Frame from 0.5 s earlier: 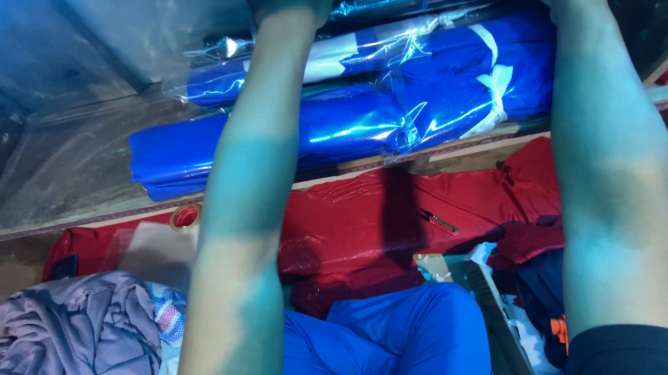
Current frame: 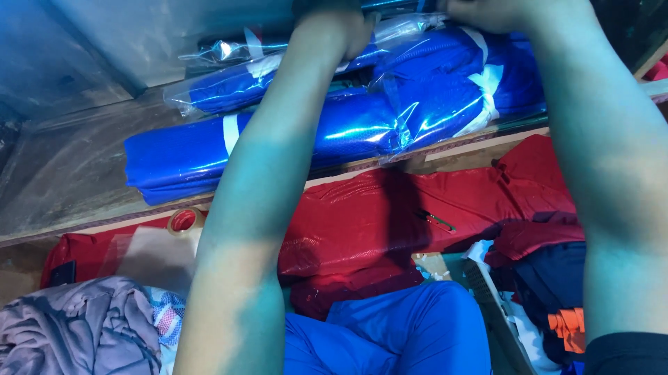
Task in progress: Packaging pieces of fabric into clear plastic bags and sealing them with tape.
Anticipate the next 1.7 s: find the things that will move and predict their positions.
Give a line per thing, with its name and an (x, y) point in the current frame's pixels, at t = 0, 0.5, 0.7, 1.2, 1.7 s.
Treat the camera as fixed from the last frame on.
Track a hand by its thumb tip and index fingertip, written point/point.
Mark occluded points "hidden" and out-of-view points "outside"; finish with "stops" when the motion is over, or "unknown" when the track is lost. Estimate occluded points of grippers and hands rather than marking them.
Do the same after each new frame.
dark teal fabric roll in clear plastic bag: (376, 12) (332, 21) (332, 21) hidden hidden
left hand: (369, 11)/(355, 39) (309, 69)/(290, 17) (276, 142)/(233, 53) (286, 162)/(210, 81) (270, 184)/(220, 143)

